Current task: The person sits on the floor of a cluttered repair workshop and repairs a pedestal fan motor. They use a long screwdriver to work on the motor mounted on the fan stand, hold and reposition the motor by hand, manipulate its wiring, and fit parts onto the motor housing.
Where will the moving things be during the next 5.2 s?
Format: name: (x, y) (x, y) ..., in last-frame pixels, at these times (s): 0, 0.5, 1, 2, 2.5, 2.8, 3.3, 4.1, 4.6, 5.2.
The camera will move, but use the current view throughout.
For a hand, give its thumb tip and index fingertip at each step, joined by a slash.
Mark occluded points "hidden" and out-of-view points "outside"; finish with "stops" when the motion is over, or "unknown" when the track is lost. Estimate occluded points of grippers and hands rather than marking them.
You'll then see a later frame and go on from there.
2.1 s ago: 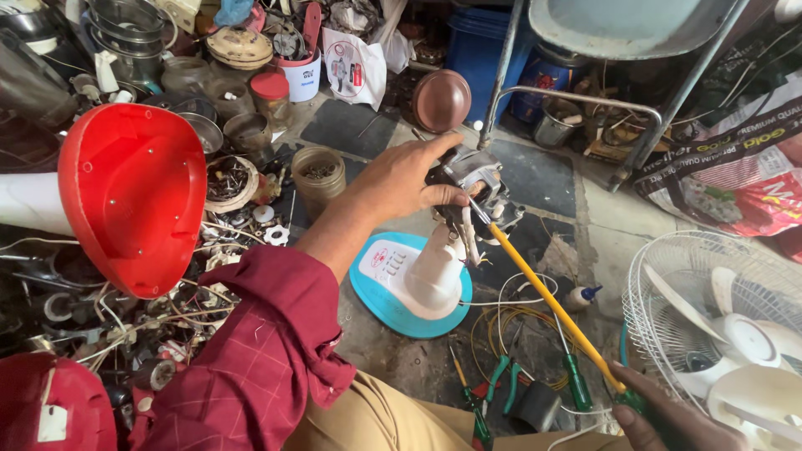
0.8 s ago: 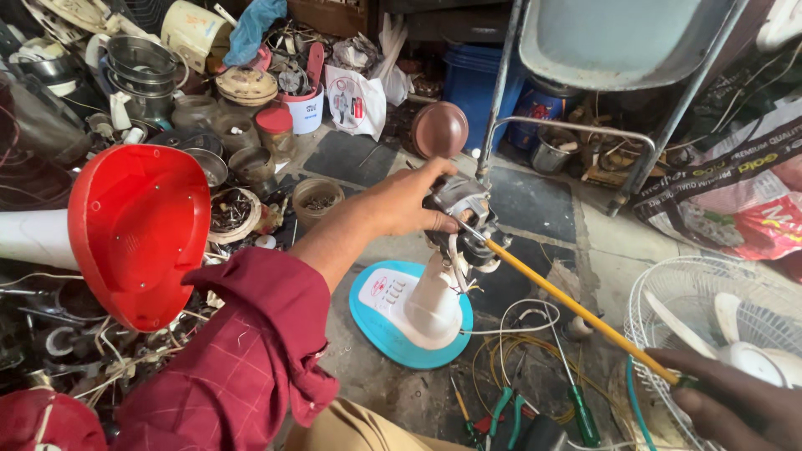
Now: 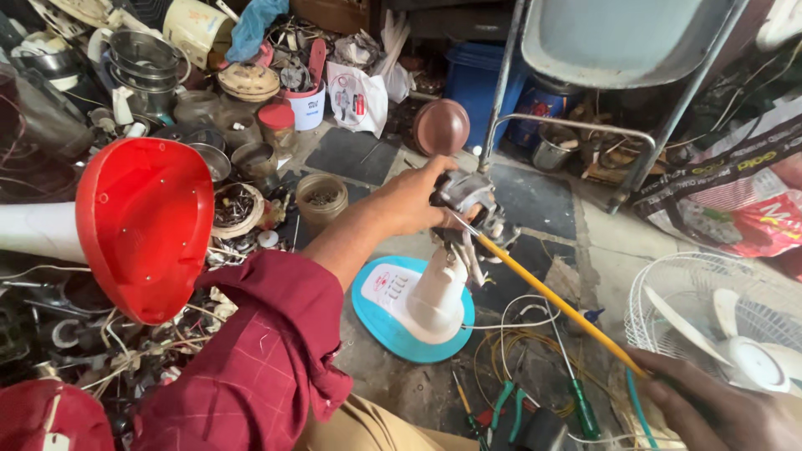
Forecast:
long yellow screwdriver with green handle: (566, 308) (578, 312) (573, 319) (572, 300) (574, 301) (589, 318) (571, 302) (563, 307) (559, 312) (569, 321)
right hand: (658, 392)/(646, 359) (668, 402)/(657, 366) (662, 407)/(651, 372) (665, 392)/(660, 347) (665, 397)/(662, 353) (666, 400)/(656, 360) (654, 394)/(649, 351) (636, 395)/(638, 359) (628, 400)/(631, 366) (650, 402)/(647, 383)

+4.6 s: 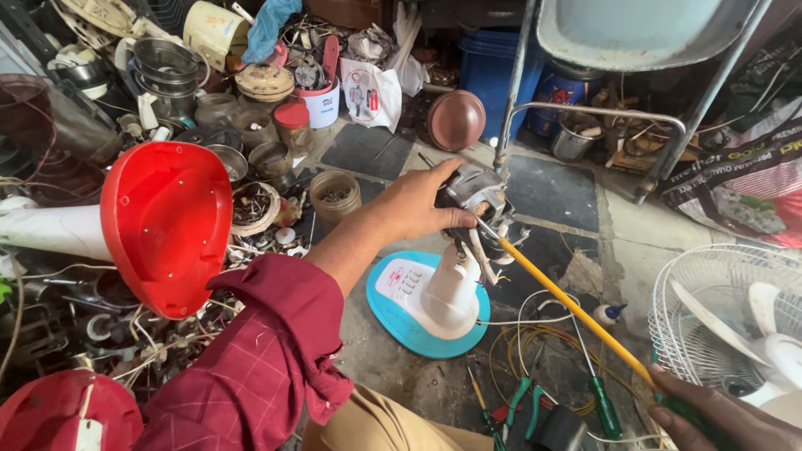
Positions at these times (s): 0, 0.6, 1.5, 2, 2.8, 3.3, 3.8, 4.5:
long yellow screwdriver with green handle: (579, 313) (591, 322) (574, 308) (650, 316) (612, 379) (524, 363) (463, 345) (470, 346)
fan motor on white and blue stand: (476, 199) (479, 201) (473, 201) (471, 208) (460, 214) (458, 225) (424, 223) (426, 222)
left hand: (473, 226)/(458, 158) (472, 229)/(462, 164) (468, 225)/(455, 161) (405, 143)/(402, 140) (422, 143)/(429, 153) (491, 178)/(469, 174) (450, 179)/(443, 182) (444, 174)/(438, 178)
right hand: (654, 407)/(657, 370) (680, 409)/(677, 388) (660, 397)/(650, 363) (721, 409)/(716, 379) outside/(642, 428) outside/(568, 429) (507, 441)/(502, 405) (501, 442)/(506, 402)

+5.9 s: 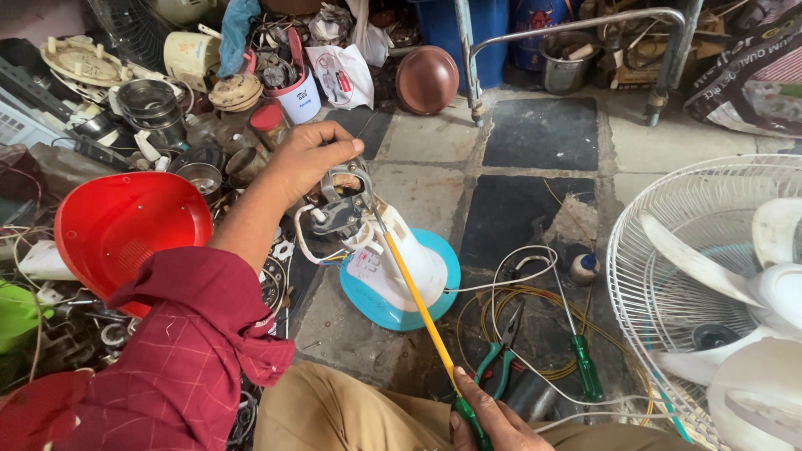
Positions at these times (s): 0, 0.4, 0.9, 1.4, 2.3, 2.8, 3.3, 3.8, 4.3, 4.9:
long yellow screwdriver with green handle: (424, 313) (438, 301) (477, 268) (493, 289) (508, 255) (511, 323) (513, 382) (489, 408) (466, 434) (466, 434)
fan motor on white and blue stand: (343, 200) (351, 199) (371, 194) (386, 188) (397, 186) (393, 176) (404, 175) (394, 172) (387, 169) (387, 169)
left hand: (358, 146)/(355, 154) (363, 148)/(357, 157) (391, 137)/(380, 138) (395, 129)/(393, 136) (399, 121)/(389, 123) (347, 104)/(362, 118) (345, 125)/(357, 128) (334, 120)/(351, 119) (300, 149)/(321, 159) (769, 259)/(701, 185)
right hand: (453, 410)/(461, 359) (475, 397)/(480, 351) (544, 368)/(535, 322) (552, 339)/(540, 340) (591, 325)/(588, 297) unknown

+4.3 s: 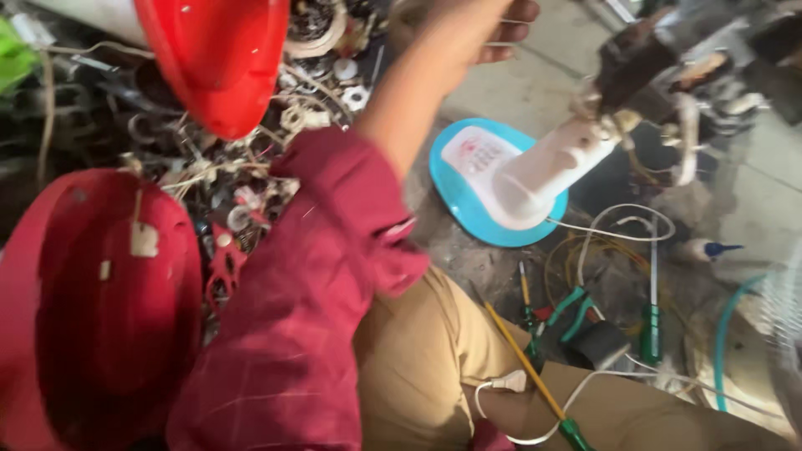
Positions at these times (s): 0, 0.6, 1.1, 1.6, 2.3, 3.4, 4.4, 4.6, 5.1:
small metal screw: hidden hidden hidden (380, 225) (457, 224) (522, 300) hidden hidden hidden
left hand: outside outside outside (379, 219)/(373, 211) (446, 224)/(446, 219) (520, 313)/(522, 297) (296, 218)/(289, 210) (281, 214)/(281, 205) (365, 207)/(370, 196)
right hand: (713, 344)/(766, 301) outside unknown

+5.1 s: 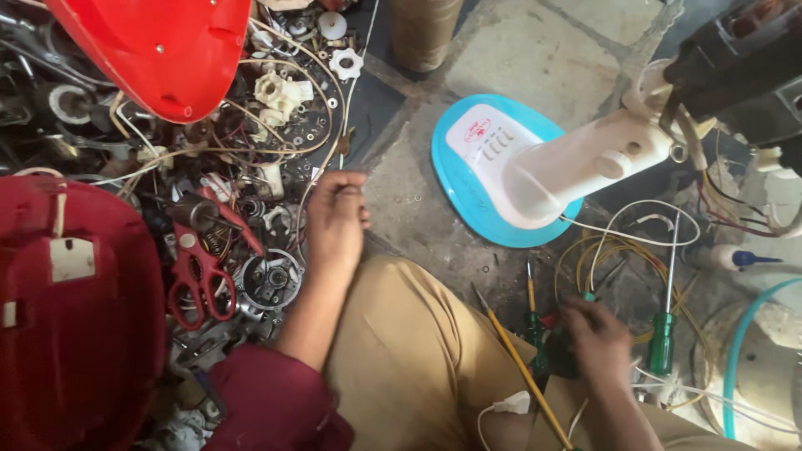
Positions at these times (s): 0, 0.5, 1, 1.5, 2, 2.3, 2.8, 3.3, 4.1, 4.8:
left hand: (354, 197)/(361, 185) (481, 224)/(489, 210) (497, 226)/(505, 219) (536, 263)/(546, 236) (532, 251)/(547, 225) (361, 225)/(354, 206) (282, 223)/(279, 208) (231, 255)/(227, 240) (353, 219)/(358, 210) (396, 307)/(433, 323)
right hand: (565, 311)/(563, 301) (483, 262)/(488, 247) (554, 271)/(568, 264) (549, 283)/(553, 260) (594, 300)/(597, 300) (639, 336)/(648, 336) (592, 419)/(596, 406) (592, 446)/(592, 421) (630, 432)/(639, 428) (638, 380)/(634, 388)

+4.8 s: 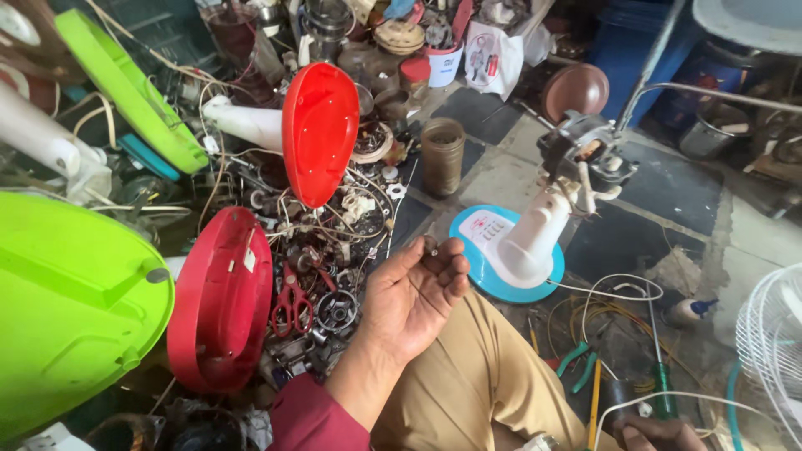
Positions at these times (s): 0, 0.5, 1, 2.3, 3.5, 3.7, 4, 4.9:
fan motor on white and blue stand: (584, 150) (584, 150) (584, 150) (589, 149) (601, 159) (602, 157) (603, 160) (599, 163)
small metal screw: (431, 246) (507, 317) (568, 374) (587, 199) hidden hidden hidden hidden
left hand: (415, 243)/(430, 247) (562, 377)/(562, 365) (567, 375)/(560, 363) (554, 126)/(586, 90) (560, 154)/(594, 113) stops
right hand: (632, 411)/(631, 420) (604, 398)/(607, 393) (580, 388)/(584, 384) (578, 212)/(575, 200) (582, 213)/(584, 211) (580, 210)/(580, 209) (592, 210)/(595, 208) (571, 215)/(568, 202)

